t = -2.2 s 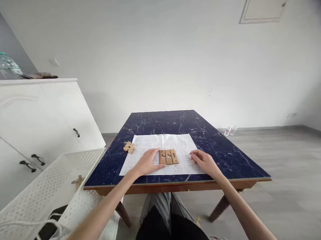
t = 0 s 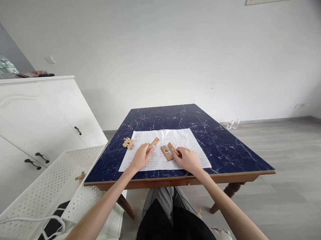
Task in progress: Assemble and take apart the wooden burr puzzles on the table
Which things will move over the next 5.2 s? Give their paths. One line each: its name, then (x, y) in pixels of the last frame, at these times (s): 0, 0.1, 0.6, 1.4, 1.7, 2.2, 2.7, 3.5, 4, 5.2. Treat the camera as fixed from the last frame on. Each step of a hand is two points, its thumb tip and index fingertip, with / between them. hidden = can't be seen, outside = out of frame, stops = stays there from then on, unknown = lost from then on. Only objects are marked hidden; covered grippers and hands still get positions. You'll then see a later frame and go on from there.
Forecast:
flat slotted wooden piece marked 3: (153, 144) (148, 142) (161, 149) (163, 151) (163, 151) (163, 151) (162, 152) (162, 151) (164, 150) (164, 148)
flat slotted wooden piece marked 2: (173, 149) (172, 149) (173, 143) (168, 146) (168, 145) (168, 146) (165, 148) (160, 151) (165, 150) (163, 152)
left hand: (155, 148)/(152, 153) (152, 145)/(154, 151) (161, 153)/(163, 157) (162, 153)/(162, 160) (162, 153)/(163, 158) (161, 153)/(163, 158) (161, 153)/(163, 158) (161, 154)/(162, 159) (162, 154)/(162, 162) (162, 153)/(166, 158)
right hand: (175, 154)/(179, 159) (175, 152)/(179, 158) (175, 147)/(175, 152) (170, 152)/(168, 152) (171, 152)/(167, 147) (172, 154)/(167, 145) (170, 155)/(165, 146) (168, 159)/(160, 150) (171, 156)/(165, 149) (169, 158)/(167, 157)

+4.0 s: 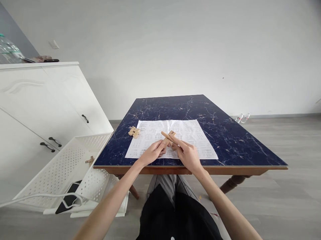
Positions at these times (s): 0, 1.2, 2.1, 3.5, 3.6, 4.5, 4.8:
flat slotted wooden piece marked 3: (169, 139) (169, 136) (166, 134) (166, 112) (164, 112) (161, 117) (162, 118)
flat slotted wooden piece marked 2: (170, 138) (168, 141) (166, 138) (166, 115) (165, 115) (163, 118) (164, 120)
flat slotted wooden piece: hidden hidden hidden (178, 101) (175, 97) (175, 93) (174, 97)
left hand: (167, 142)/(166, 150) (167, 141)/(170, 146) (165, 140)/(169, 143) (168, 116)/(171, 118) (169, 116)/(171, 118) (168, 118)/(168, 123) (169, 120)/(168, 127)
right hand: (176, 145)/(170, 137) (173, 146)/(171, 145) (172, 144)/(171, 142) (182, 113)/(178, 122) (179, 111)/(176, 119) (173, 114)/(171, 117) (172, 116)/(170, 121)

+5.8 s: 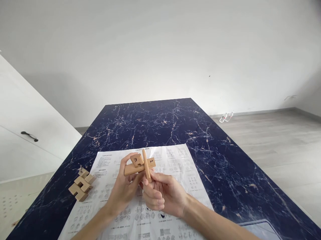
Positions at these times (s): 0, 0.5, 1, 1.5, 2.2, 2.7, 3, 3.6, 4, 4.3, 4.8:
flat slotted wooden piece marked 3: (138, 162) (141, 161) (144, 161) (145, 163) (142, 166) (140, 165) (140, 162) (142, 166) (145, 163) (174, 154) (206, 149)
flat slotted wooden piece marked 2: (140, 167) (142, 167) (145, 168) (147, 169) (145, 171) (144, 170) (145, 168) (146, 170) (149, 167) (173, 153) (205, 149)
flat slotted wooden piece: (146, 165) (148, 167) (147, 173) (145, 175) (143, 177) (143, 174) (145, 174) (143, 175) (147, 172) (174, 153) (206, 149)
left hand: (145, 169)/(136, 155) (146, 168)/(138, 159) (148, 174)/(143, 166) (153, 182)/(143, 158) (156, 181)/(155, 170) (153, 182)/(139, 157) (151, 176)/(139, 157) (156, 180)/(158, 174) unknown
right hand: (151, 173)/(148, 186) (151, 172)/(149, 184) (150, 174)/(149, 187) (148, 176)/(147, 195) (148, 180)/(142, 200) (146, 177)/(143, 196) (148, 177)/(146, 193) (147, 179)/(143, 197) (150, 174)/(146, 192) (172, 160)/(172, 175) (203, 155)/(210, 168)

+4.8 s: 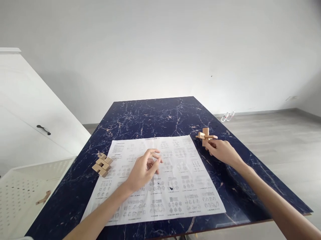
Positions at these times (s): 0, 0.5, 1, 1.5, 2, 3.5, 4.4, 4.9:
notched wooden block: (100, 171) (97, 170) (100, 170) (112, 162) (160, 159) (139, 149) (151, 145) (157, 148)
notched wooden block: (105, 159) (103, 160) (105, 161) (117, 156) (167, 153) (184, 144) (177, 136) (172, 140)
notched wooden block: (103, 164) (100, 165) (102, 165) (115, 159) (164, 157) (161, 153) stops
left hand: (161, 160)/(160, 155) (108, 166)/(100, 158) (115, 165)/(103, 154) (126, 158)/(115, 148) (174, 163)/(168, 146) (136, 135)/(141, 155) (151, 144)/(157, 146) (155, 147)/(160, 152)
right hand: (204, 143)/(210, 153) (184, 154)/(194, 164) (165, 151)/(172, 161) (164, 151)/(172, 160) (168, 143)/(175, 153) (179, 132)/(180, 145) (175, 136)/(174, 142) (171, 140)/(170, 146)

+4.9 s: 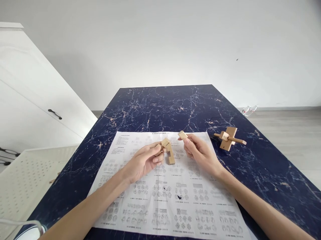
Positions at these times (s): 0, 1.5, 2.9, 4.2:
notched wooden block: (165, 145) (160, 143) (168, 152) (169, 153)
notched wooden block: (183, 137) (175, 140) (169, 157) (169, 159)
left hand: (162, 145)/(168, 152) (163, 146)/(167, 146) (172, 163)/(173, 149) (174, 166)/(178, 151)
right hand: (184, 139)/(181, 145) (180, 144)/(176, 148) (170, 158)/(173, 158) (171, 163)/(173, 163)

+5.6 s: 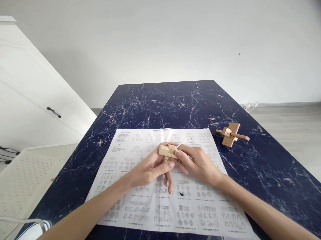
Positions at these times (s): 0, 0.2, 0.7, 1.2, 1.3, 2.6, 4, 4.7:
notched wooden block: (170, 152) (169, 153) (171, 157) (172, 156) (171, 155) (158, 139) (166, 149) (171, 154)
notched wooden block: (169, 152) (168, 152) (172, 150) (172, 149) (171, 149) (157, 137) (165, 143) (169, 149)
left hand: (175, 163)/(181, 147) (174, 164)/(182, 147) (169, 148)/(181, 146) (177, 167)/(177, 145) (178, 169)/(178, 148) (166, 144)/(165, 136) (176, 161)/(168, 137) (177, 167)/(173, 142)
right hand: (175, 150)/(182, 164) (174, 150)/(179, 164) (175, 148)/(180, 164) (178, 143)/(181, 167) (177, 145)/(180, 167) (177, 145)/(181, 151) (178, 152)/(169, 146) (175, 159)/(168, 145)

